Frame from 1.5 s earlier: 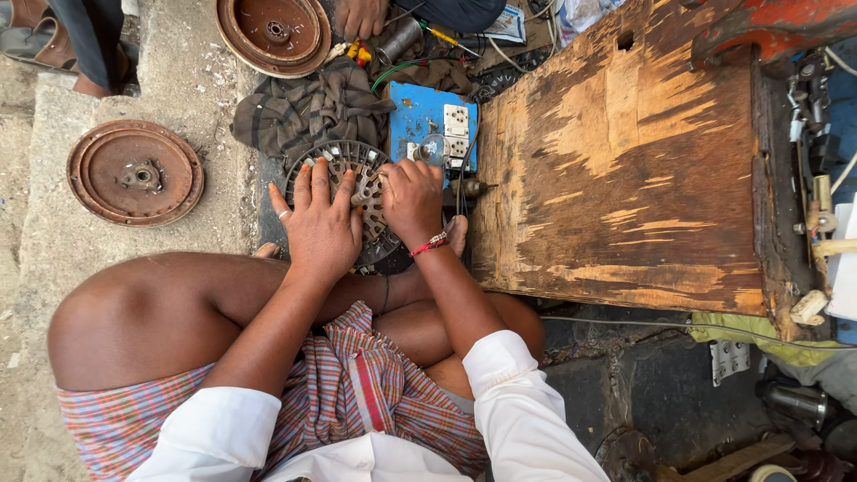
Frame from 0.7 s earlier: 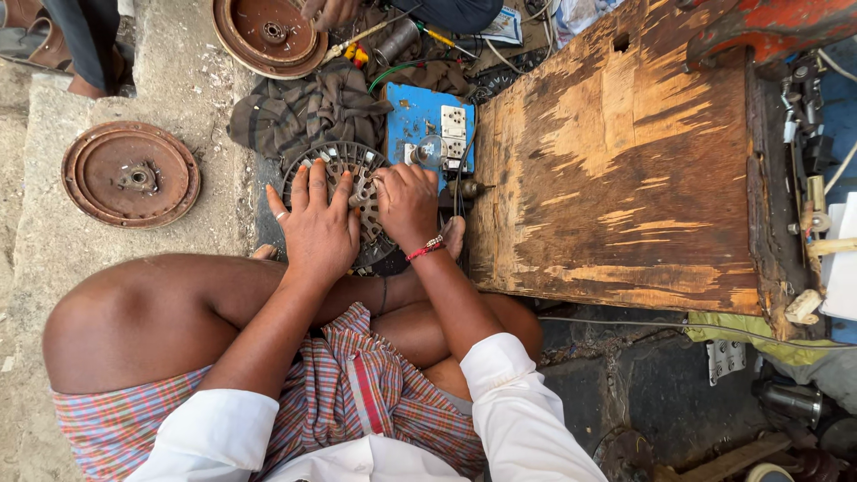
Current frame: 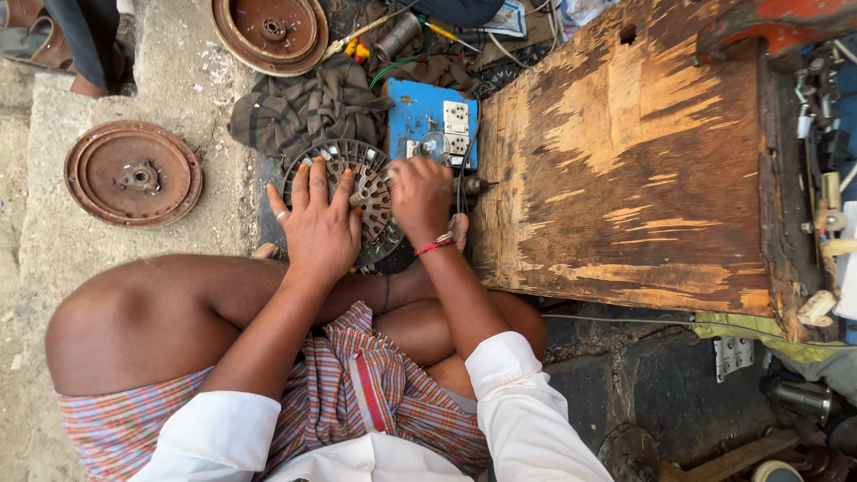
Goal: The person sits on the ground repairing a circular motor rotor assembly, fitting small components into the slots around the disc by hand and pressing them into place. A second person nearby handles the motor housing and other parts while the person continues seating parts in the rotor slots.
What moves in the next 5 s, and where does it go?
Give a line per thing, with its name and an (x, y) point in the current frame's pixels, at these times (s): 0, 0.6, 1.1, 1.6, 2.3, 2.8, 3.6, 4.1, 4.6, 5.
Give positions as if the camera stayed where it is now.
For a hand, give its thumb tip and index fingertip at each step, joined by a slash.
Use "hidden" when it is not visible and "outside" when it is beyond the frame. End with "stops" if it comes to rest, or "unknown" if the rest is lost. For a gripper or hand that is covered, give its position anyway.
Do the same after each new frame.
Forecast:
small thin metal strip: (392, 171) (478, 179) (455, 196) (379, 195) (386, 180) (377, 183) (385, 181) (403, 175) (396, 177) (391, 177)
left hand: (355, 210)/(345, 171) (345, 245)/(319, 190) (351, 241)/(317, 185) (337, 217)/(330, 180) (354, 204)/(344, 168) (359, 204)/(351, 171) stops
right hand: (393, 172)/(394, 167) (474, 181)/(473, 182) (449, 199)/(449, 195) (382, 199)/(381, 194) (380, 183)/(384, 180) (379, 188)/(383, 183) (383, 184)/(385, 181) (410, 180)/(406, 182) (403, 180)/(401, 179) (388, 182)/(392, 179)

